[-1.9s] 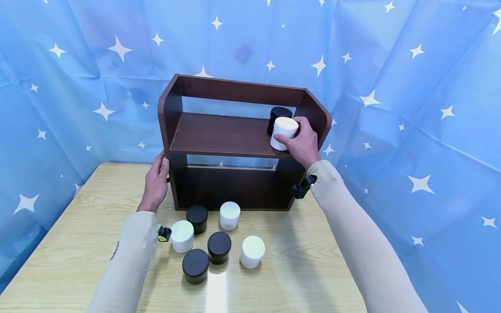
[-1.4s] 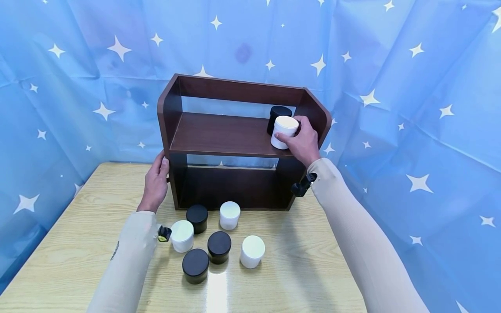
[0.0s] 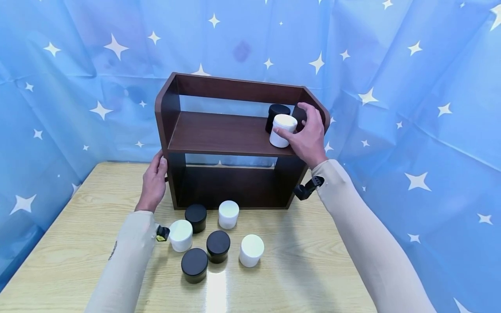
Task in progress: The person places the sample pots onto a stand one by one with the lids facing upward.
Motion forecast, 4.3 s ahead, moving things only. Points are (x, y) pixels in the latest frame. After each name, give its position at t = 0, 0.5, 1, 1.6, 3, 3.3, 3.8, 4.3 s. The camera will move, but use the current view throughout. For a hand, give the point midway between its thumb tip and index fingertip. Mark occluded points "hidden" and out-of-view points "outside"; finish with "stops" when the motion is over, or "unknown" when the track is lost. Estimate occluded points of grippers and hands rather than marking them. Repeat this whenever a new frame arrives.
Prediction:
right hand: (293, 116) (299, 112) (293, 135) (280, 180) (255, 240) (254, 243) stops

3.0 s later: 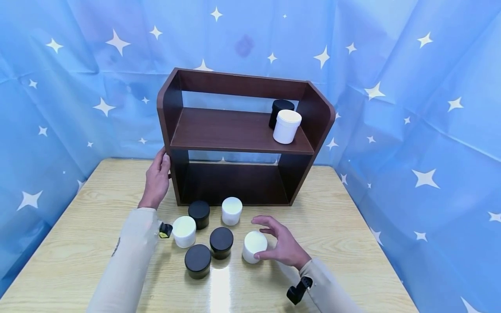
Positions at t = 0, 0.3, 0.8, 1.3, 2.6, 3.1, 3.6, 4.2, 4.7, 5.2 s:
white sample pot: (254, 247) (254, 247) (255, 247) (255, 247) (255, 248) (256, 243) (259, 234) (262, 226) (268, 211) (268, 194)
right hand: (258, 237) (257, 240) (257, 243) (258, 244) (257, 246) (258, 241) (261, 231) (264, 222) (270, 206) (272, 189)

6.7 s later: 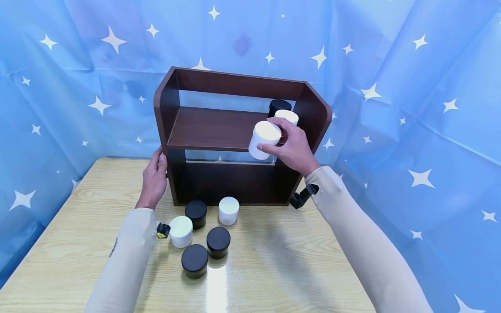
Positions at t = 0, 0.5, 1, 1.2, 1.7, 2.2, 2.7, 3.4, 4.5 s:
white sample pot: (265, 140) (257, 132) (255, 128) (254, 129) (253, 127) (255, 126) (255, 125) (256, 120) (256, 115)
right hand: (269, 134) (262, 125) (256, 122) (255, 122) (254, 120) (263, 120) (264, 127) (262, 129) (254, 123)

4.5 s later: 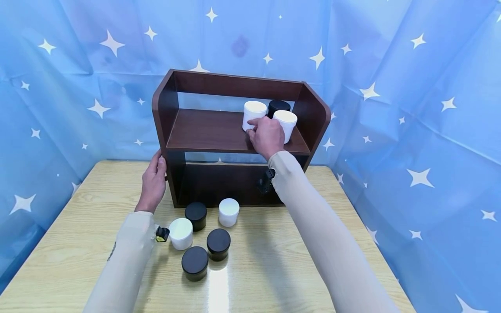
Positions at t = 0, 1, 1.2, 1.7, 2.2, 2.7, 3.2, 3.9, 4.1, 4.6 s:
right hand: (253, 125) (241, 130) (236, 134) (222, 163) (229, 186) (235, 203) (234, 213) (234, 214) (235, 212) (239, 207)

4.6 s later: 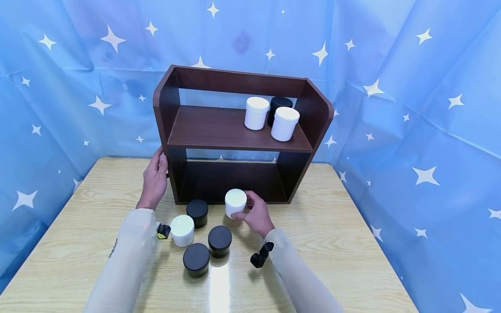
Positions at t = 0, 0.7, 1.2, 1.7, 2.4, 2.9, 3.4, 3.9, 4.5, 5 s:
white sample pot: (236, 203) (241, 192) (245, 183) (248, 174) (254, 155) (257, 139) (259, 131) (258, 127) stops
right hand: (241, 205) (247, 193) (251, 184) (253, 173) (261, 155) (263, 139) (266, 130) (266, 127) (265, 124) (265, 123)

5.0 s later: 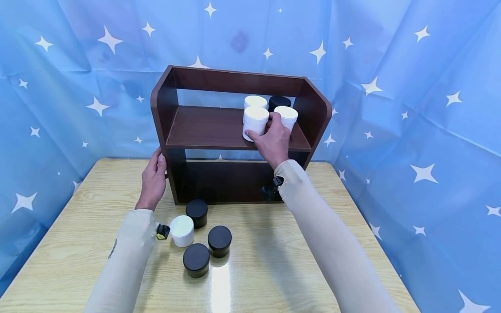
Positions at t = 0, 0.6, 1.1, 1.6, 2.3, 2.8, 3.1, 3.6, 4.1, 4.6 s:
right hand: (264, 122) (263, 123) (265, 128) (263, 147) (231, 209) (225, 235) (224, 240) (222, 241) (224, 240) (226, 232)

